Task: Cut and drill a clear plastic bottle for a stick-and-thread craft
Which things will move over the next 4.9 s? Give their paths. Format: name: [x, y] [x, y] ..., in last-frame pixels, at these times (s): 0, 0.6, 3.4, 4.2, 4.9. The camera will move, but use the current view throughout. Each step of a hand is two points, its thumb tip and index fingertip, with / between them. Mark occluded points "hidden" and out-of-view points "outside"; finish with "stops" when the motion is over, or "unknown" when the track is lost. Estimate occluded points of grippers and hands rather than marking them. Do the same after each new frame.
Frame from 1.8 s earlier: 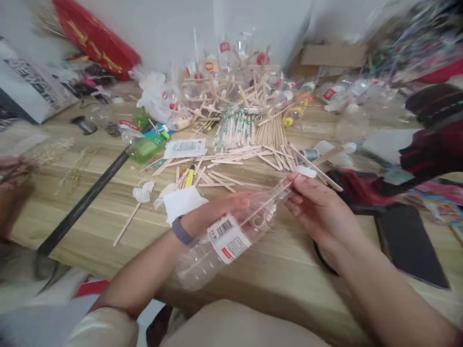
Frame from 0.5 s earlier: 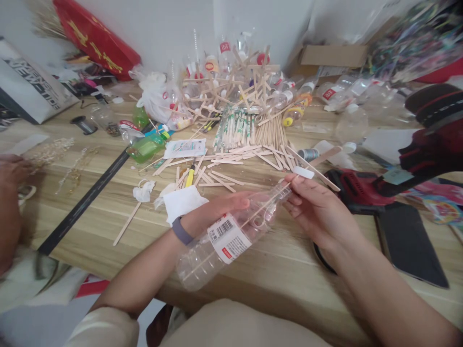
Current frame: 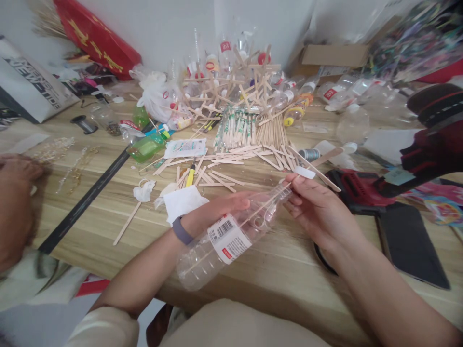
clear plastic bottle with white and red label: [228, 241] [228, 241] [212, 222] [225, 240] [224, 238]
thin wooden skewer: [250, 218] [249, 218] [219, 205] [240, 219] [239, 219]
left hand: [259, 202]/[282, 201] [258, 201]/[282, 202] [212, 181]/[234, 170] [232, 202]/[260, 203] [242, 210]/[263, 200]

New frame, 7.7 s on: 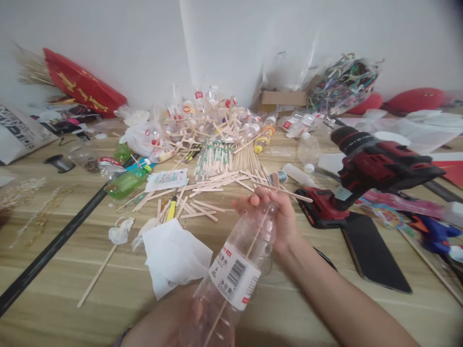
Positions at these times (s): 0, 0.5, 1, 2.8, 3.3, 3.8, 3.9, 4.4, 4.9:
clear plastic bottle with white and red label: [234, 275] [233, 267] [239, 263] [213, 244] [225, 241] [230, 241] stops
thin wooden skewer: [229, 297] [226, 294] [226, 302] [210, 298] [223, 291] stops
thin pale thread: hidden hidden hidden [346, 247] [327, 244] [302, 236] [298, 234] [284, 234] [283, 233]
white tissue sheet: [174, 256] [174, 256] [174, 256] [174, 256] [174, 256] [174, 256] [174, 256] [176, 249] [152, 268]
left hand: [213, 287]/[217, 314] [220, 326]/[231, 296] [232, 327]/[237, 299] [217, 226]/[222, 228] [226, 227]/[226, 218] [207, 223]/[210, 222] [201, 224]/[205, 231] [177, 264]/[185, 263] [149, 231]/[159, 231]
right hand: [270, 190]/[266, 199] [263, 187]/[262, 200] [259, 186]/[263, 197] [362, 245]/[348, 279] [341, 236]/[340, 283] unknown

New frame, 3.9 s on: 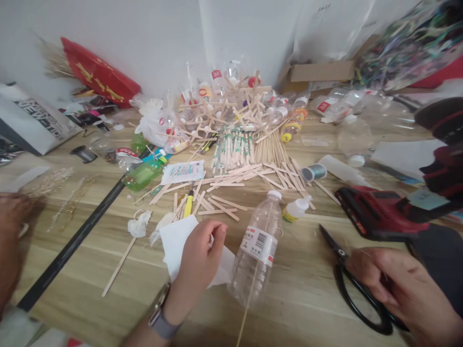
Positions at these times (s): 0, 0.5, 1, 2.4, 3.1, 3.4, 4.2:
thin pale thread: [352, 252] [332, 247] [331, 246] [326, 248] [335, 247] [327, 246] [327, 246]
white tissue sheet: [184, 249] [196, 251] [170, 270] stops
yellow rubber band: hidden hidden hidden [212, 246] [221, 262] [215, 292] outside
left hand: [223, 227]/[227, 234] [196, 266]/[204, 265] [166, 230]/[176, 229] [208, 246]/[204, 254] [221, 266]/[212, 278] [222, 290]/[200, 299] [221, 323]/[214, 340]
right hand: [371, 250]/[367, 287] [333, 255]/[328, 273] [330, 257]/[327, 273] [321, 264]/[315, 255] [328, 260]/[326, 254] [367, 253]/[356, 248] outside/[240, 340]

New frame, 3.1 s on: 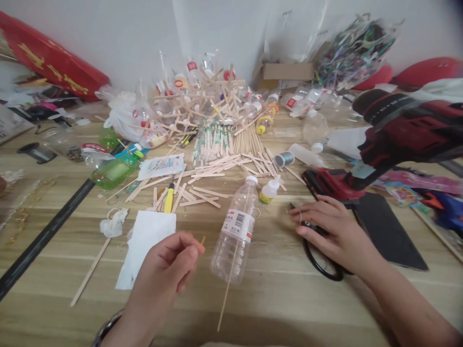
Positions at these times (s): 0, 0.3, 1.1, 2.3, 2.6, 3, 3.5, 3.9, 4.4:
thin wooden skewer: [228, 287] [228, 287] [228, 287] [228, 287] [228, 287] [228, 287] [237, 287] [235, 284] [231, 288]
thin pale thread: [301, 217] [293, 226] stops
yellow rubber band: [202, 242] [196, 270] [204, 320] [220, 319] [224, 318] [231, 316] [236, 317] [242, 314] [242, 306]
left hand: [201, 244]/[193, 258] [203, 266]/[182, 279] [204, 298]/[198, 315] [219, 319]/[218, 311] [224, 318]/[220, 313] [227, 319]/[228, 309] [235, 310]/[231, 293] [239, 301]/[239, 302] [231, 298]/[228, 308]
right hand: [295, 227]/[294, 224] [323, 215]/[316, 215] [231, 318]/[223, 310] [221, 334]/[227, 334] [224, 323]/[231, 337] [235, 314]/[236, 326] [242, 300]/[240, 316] [249, 301]/[247, 319] [255, 304]/[265, 344]

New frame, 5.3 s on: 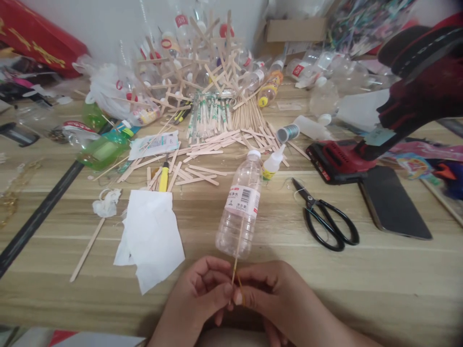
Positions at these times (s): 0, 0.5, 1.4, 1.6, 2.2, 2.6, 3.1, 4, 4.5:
clear plastic bottle with white and red label: [241, 203] [242, 201] [223, 200] [224, 201] [226, 203] [237, 201] [229, 197] [220, 197] [224, 198]
thin wooden skewer: [237, 258] [240, 259] [234, 253] [232, 254] [231, 256] [235, 258] [230, 261] [222, 253] [225, 254]
yellow rubber band: [239, 287] [238, 281] [234, 268] [233, 272] [231, 271] [236, 280] [232, 273] stops
left hand: [238, 279]/[229, 271] [237, 284]/[223, 292] [226, 265]/[232, 278] [230, 272]/[233, 288] [234, 274]/[239, 286] [241, 276]/[238, 284] [239, 273]/[231, 282] [233, 260]/[225, 275] [229, 259]/[224, 271]
right hand: [220, 292]/[218, 310] [223, 276]/[233, 294] [233, 269]/[238, 285] [232, 274]/[238, 289] [229, 283]/[236, 294] [234, 291]/[221, 288] [227, 274]/[226, 275] [232, 300]/[233, 312] [221, 295]/[222, 304]

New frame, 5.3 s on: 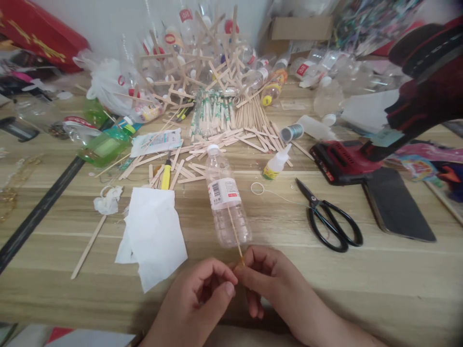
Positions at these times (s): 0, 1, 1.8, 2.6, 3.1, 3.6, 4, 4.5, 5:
clear plastic bottle with white and red label: [226, 197] [225, 193] [219, 190] [216, 189] [221, 192] [243, 191] [250, 185] [237, 185] [219, 193]
thin wooden skewer: [239, 249] [236, 249] [235, 244] [235, 240] [231, 247] [243, 244] [247, 239] [241, 239] [231, 248]
yellow rubber band: [242, 263] [240, 271] [239, 255] [247, 249] [240, 264] [243, 260] [245, 254] [238, 250] [236, 269]
left hand: [234, 281]/[232, 288] [243, 278]/[240, 299] [253, 252]/[245, 271] [250, 246]/[245, 260] [246, 259]/[236, 271] [244, 254]/[235, 282] [237, 269]/[234, 293] [221, 256]/[233, 248] [229, 270]/[226, 293]
right hand: [226, 267]/[243, 281] [236, 281]/[243, 288] [241, 252]/[237, 260] [261, 252]/[261, 273] [235, 278]/[243, 295] [231, 274]/[222, 272] [234, 251]/[242, 268] [234, 259]/[241, 273] [235, 274]/[239, 288]

